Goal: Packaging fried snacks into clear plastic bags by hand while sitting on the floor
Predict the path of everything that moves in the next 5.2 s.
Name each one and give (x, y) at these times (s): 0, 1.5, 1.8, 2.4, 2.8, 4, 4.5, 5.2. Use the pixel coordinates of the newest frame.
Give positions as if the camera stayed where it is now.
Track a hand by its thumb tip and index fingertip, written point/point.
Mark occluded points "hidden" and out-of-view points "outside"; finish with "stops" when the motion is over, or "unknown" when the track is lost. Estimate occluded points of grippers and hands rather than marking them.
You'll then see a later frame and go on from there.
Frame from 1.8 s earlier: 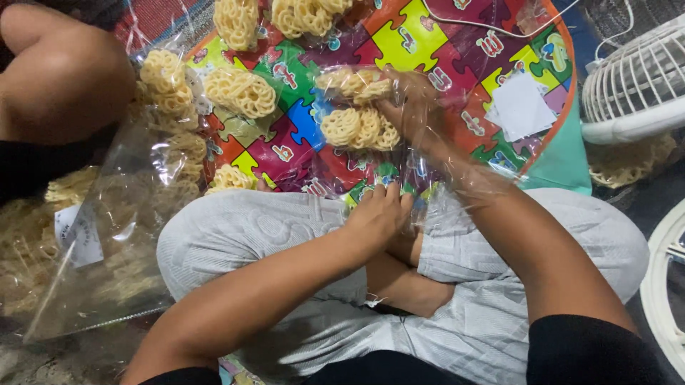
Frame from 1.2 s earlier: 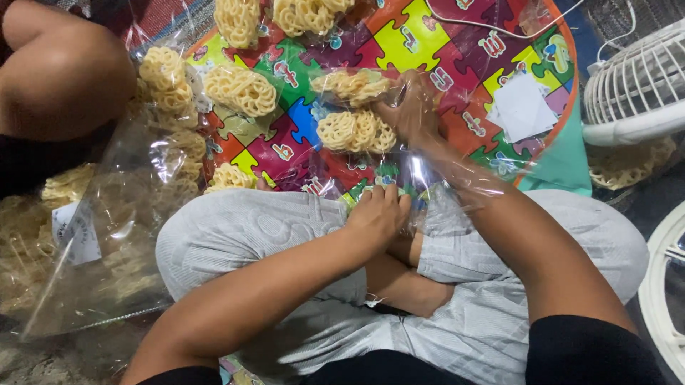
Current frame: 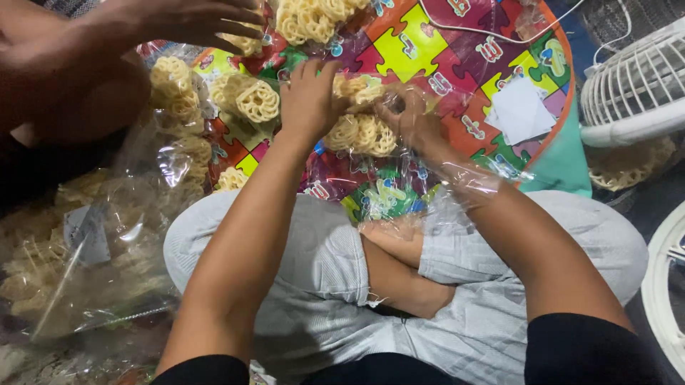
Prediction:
large clear plastic bag: (401, 155) (395, 153) (394, 151) (391, 146) (388, 146) (390, 146) (391, 144) (392, 137)
small packet of yellow ring crackers: (355, 90) (352, 87) (340, 82) (336, 82) (341, 82) (351, 79) (357, 69) (343, 57)
small packet of yellow ring crackers: (360, 134) (356, 126) (358, 121) (337, 120) (346, 126) (345, 127) (360, 104) (342, 88)
left hand: (348, 99)/(337, 63) (353, 95)/(335, 67) (350, 115)/(326, 99) (364, 192)/(364, 197) (312, 101)/(331, 76) (339, 102)/(343, 76) (348, 110)/(345, 62) (358, 162)/(332, 105)
right hand: (375, 103)/(382, 90) (380, 136)/(374, 113) (376, 133)/(365, 111) (374, 128)/(353, 104) (396, 133)/(364, 112) (367, 136)/(369, 114) (389, 115)/(394, 91) (365, 110)/(370, 77)

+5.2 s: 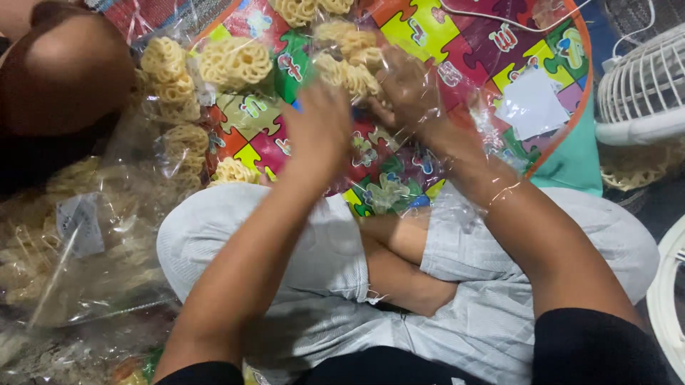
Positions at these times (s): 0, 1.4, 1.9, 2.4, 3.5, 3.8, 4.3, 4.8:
large clear plastic bag: (398, 128) (392, 120) (383, 114) (395, 118) (407, 119) (406, 123) (436, 149) (436, 149)
small packet of yellow ring crackers: (349, 42) (359, 33) (355, 24) (363, 26) (397, 30) stops
small packet of yellow ring crackers: (347, 76) (342, 64) (336, 47) (351, 54) (373, 81) (373, 81) hidden hidden
small packet of yellow ring crackers: (233, 63) (233, 63) (233, 63) (238, 61) (335, 53) (346, 46) hidden (524, 113)
left hand: (361, 154)/(335, 93) (398, 204)/(396, 197) (396, 204)/(393, 199) (255, 86)/(250, 38) (349, 50)/(314, 11) (354, 52)/(334, 19) (389, 109)/(381, 42) (423, 88)/(419, 38)
right hand: (371, 99)/(377, 64) (357, 86)/(346, 86) (361, 91)/(331, 70) (360, 81)/(342, 83) (409, 114)/(382, 91) (452, 164)/(428, 137) (606, 123)/(597, 89) (503, 104)/(514, 83)

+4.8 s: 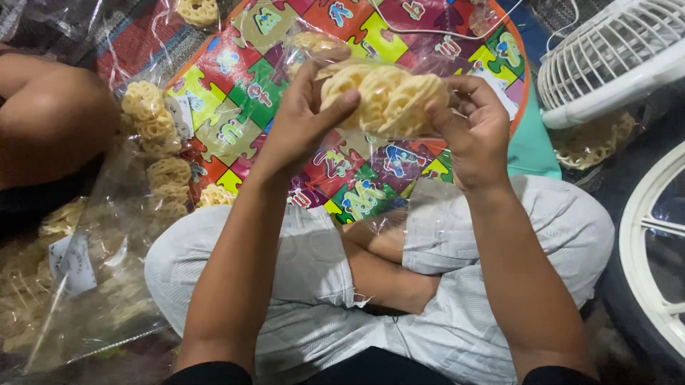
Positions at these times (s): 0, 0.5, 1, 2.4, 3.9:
small packet of yellow ring crackers: (383, 101) (379, 104) (370, 104) (376, 102) (361, 72)
left hand: (356, 97)/(350, 57) (341, 79)/(349, 67) (304, 56)/(320, 57) (304, 55)/(315, 77) (329, 60)/(313, 38)
right hand: (433, 103)/(444, 84) (450, 85)/(441, 90) (433, 92)/(425, 93) (455, 79)/(442, 90) (439, 103)/(446, 56)

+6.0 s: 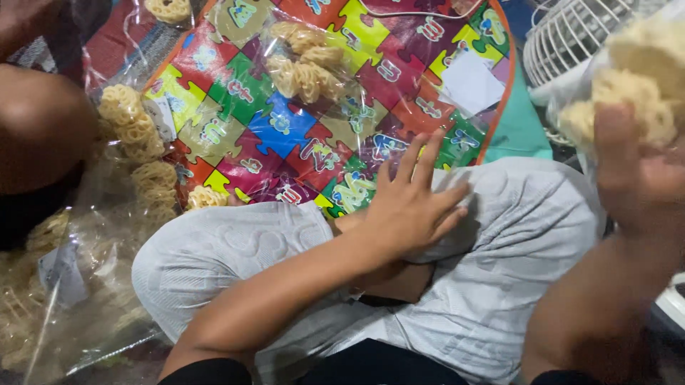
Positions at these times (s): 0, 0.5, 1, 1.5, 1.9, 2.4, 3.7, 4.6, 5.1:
large clear plastic bag: (359, 118) (364, 126) (375, 132) (370, 130) (364, 127) (342, 127) (339, 133) (326, 119) (326, 114)
small packet of yellow ring crackers: (306, 44) (306, 44) (306, 44) (306, 44) (306, 44) (306, 44) (332, 42) (351, 37) (354, 29)
small packet of yellow ring crackers: (302, 80) (302, 80) (302, 80) (302, 80) (302, 80) (302, 80) (311, 62) (327, 43) (326, 36)
small packet of yellow ring crackers: (626, 91) (568, 199) (546, 204) (461, 163) (390, 134) (368, 128) (302, 88) (312, 63) (312, 61)
left hand: (466, 210)/(463, 184) (461, 198)/(459, 166) (437, 165)/(444, 148) (436, 184)/(457, 145) (444, 183)/(458, 140) (450, 182)/(465, 144) (360, 167)/(330, 138) (328, 167)/(318, 159) (332, 170)/(322, 164)
right hand: (614, 104)/(653, 85) (573, 222)/(594, 185) (550, 234)/(558, 189) (461, 172)/(458, 156) (419, 140)/(420, 134) (385, 145)/(386, 120) (341, 111)/(354, 95) (317, 79)/(297, 76) (343, 91)/(302, 76)

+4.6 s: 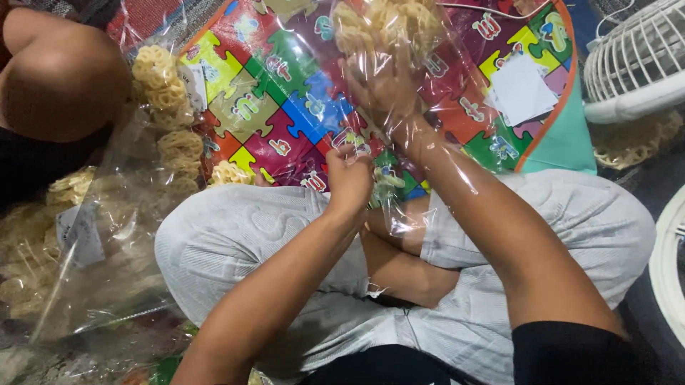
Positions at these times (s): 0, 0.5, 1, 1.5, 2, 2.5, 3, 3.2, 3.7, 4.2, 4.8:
large clear plastic bag: (394, 107) (391, 101) (410, 121) (505, 145) stops
small packet of yellow ring crackers: (362, 45) (360, 44) (374, 70) stops
small packet of yellow ring crackers: (163, 82) (163, 82) (163, 82) (150, 70) (163, 0) (404, 94) (424, 142) (426, 144) (431, 144) (433, 153) (438, 155)
left hand: (363, 157)/(352, 147) (365, 161)/(354, 153) (367, 155)/(337, 151) (206, 59)/(193, 31) (176, 26)/(171, 23) (388, 126)/(313, 29) (370, 96)/(374, 75) (369, 88)/(371, 72) (367, 92)/(362, 72) (346, 93)/(351, 82) (358, 93)/(372, 100)
right hand: (362, 63)/(345, 57) (385, 79)/(348, 58) (420, 144)/(389, 110) (459, 209)/(455, 175) (468, 205)/(463, 175) (463, 192)/(488, 108) (471, 148)/(480, 112) (504, 122)/(484, 116) (502, 125)/(482, 121) (513, 125)/(486, 123) (526, 123)/(496, 125)

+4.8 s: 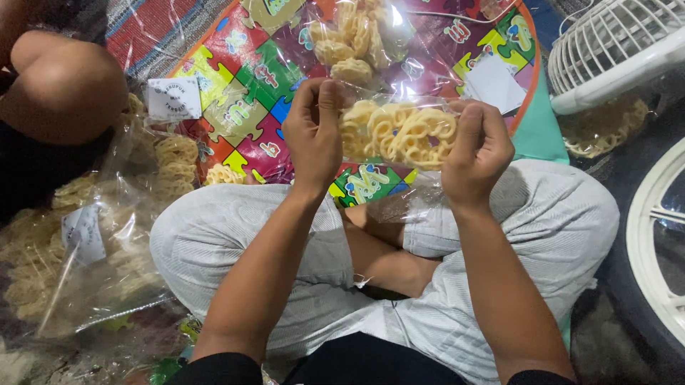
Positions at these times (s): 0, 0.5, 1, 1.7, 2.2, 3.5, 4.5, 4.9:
large clear plastic bag: (387, 86) (387, 86) (387, 86) (387, 86) (387, 86) (387, 86) (403, 100) (406, 94)
small packet of yellow ring crackers: (398, 134) (403, 124) (413, 76) (441, 84) (398, 121) (451, 93) (667, 110) (676, 104)
left hand: (325, 82)/(340, 90) (322, 85)/(341, 89) (375, 117)/(385, 132) (366, 111)/(338, 53) (348, 90)/(347, 76) (388, 110)/(382, 93) (465, 162)/(505, 154) (477, 127)/(467, 136)
right hand: (476, 102)/(453, 108) (485, 105)/(458, 107) (515, 105)/(472, 75) (474, 107)/(489, 80) (458, 103)/(456, 96) (454, 121)/(501, 62) (610, 119)/outside (610, 117)/outside

